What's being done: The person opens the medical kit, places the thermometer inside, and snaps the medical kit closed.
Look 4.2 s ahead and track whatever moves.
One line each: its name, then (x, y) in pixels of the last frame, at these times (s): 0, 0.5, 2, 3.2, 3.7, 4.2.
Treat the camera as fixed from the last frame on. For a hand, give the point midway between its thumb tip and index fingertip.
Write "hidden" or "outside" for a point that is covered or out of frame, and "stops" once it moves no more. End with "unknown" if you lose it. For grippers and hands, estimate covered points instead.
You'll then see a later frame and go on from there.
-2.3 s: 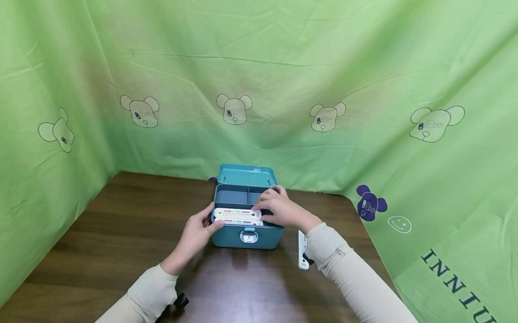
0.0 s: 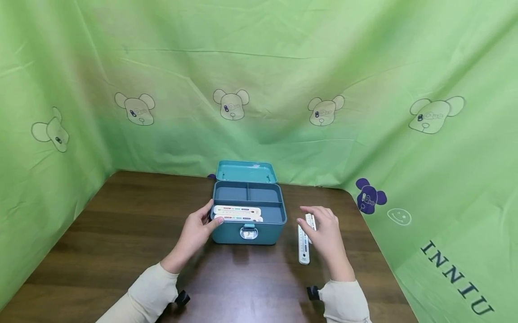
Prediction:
white thermometer case: (303, 244) (303, 244) (304, 242) (308, 233) (311, 226) (308, 211)
right hand: (313, 214) (318, 230) (316, 259) (331, 245) (335, 239) (334, 221)

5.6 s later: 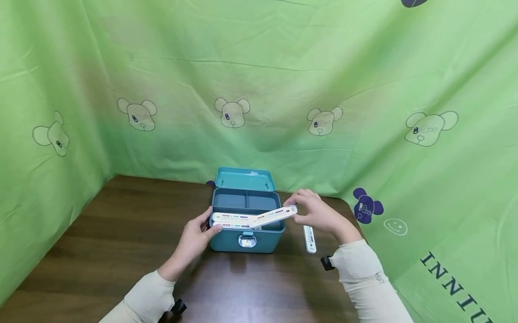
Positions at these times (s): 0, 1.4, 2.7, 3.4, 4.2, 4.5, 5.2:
white thermometer case: (273, 216) (245, 219) (237, 222) stops
right hand: (303, 212) (277, 215) (268, 222) (270, 224) (295, 215) (305, 217) (320, 226)

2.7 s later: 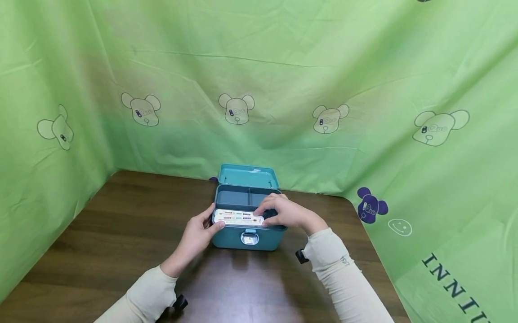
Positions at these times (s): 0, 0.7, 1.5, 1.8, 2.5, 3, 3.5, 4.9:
white thermometer case: (313, 236) (313, 236) (313, 236) (313, 236) (311, 233) (312, 233) (312, 233) (313, 223)
right hand: (271, 221) (273, 222) (299, 214) (309, 217) (324, 226) (324, 237) (326, 248) (337, 234)

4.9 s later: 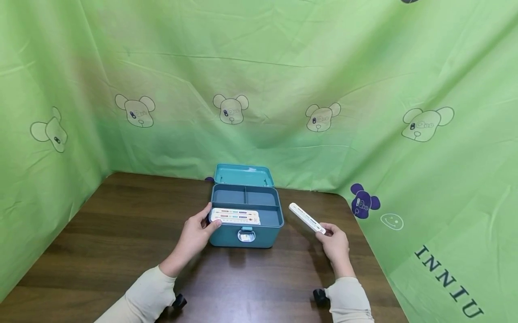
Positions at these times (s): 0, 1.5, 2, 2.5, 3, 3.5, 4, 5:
white thermometer case: (308, 219) (286, 209) (274, 207) (275, 205) (270, 205) (260, 205) (252, 206) (239, 207)
right hand: (332, 230) (316, 210) (304, 206) (305, 201) (301, 198) (291, 199) (284, 202) (271, 207)

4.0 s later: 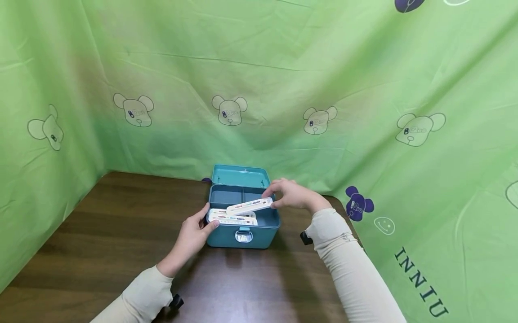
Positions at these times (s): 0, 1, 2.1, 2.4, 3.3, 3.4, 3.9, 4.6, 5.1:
white thermometer case: (249, 206) (236, 208) (234, 210) stops
right hand: (281, 203) (268, 208) (265, 213) (265, 212) (268, 211) (270, 210) (281, 200) (287, 189) (286, 189)

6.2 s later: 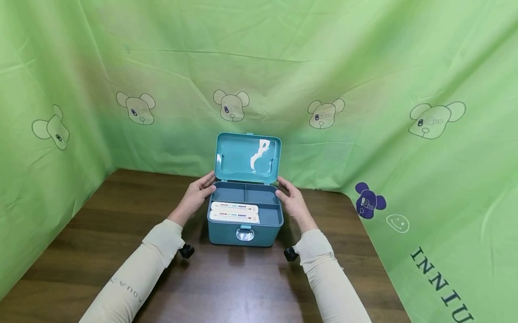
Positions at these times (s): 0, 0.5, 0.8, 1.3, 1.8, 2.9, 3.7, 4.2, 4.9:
left hand: (229, 178) (228, 178) (229, 178) (225, 175) (226, 175) (226, 182) (227, 200) stops
right hand: (291, 184) (292, 182) (292, 182) (295, 181) (302, 182) (299, 193) (294, 209) stops

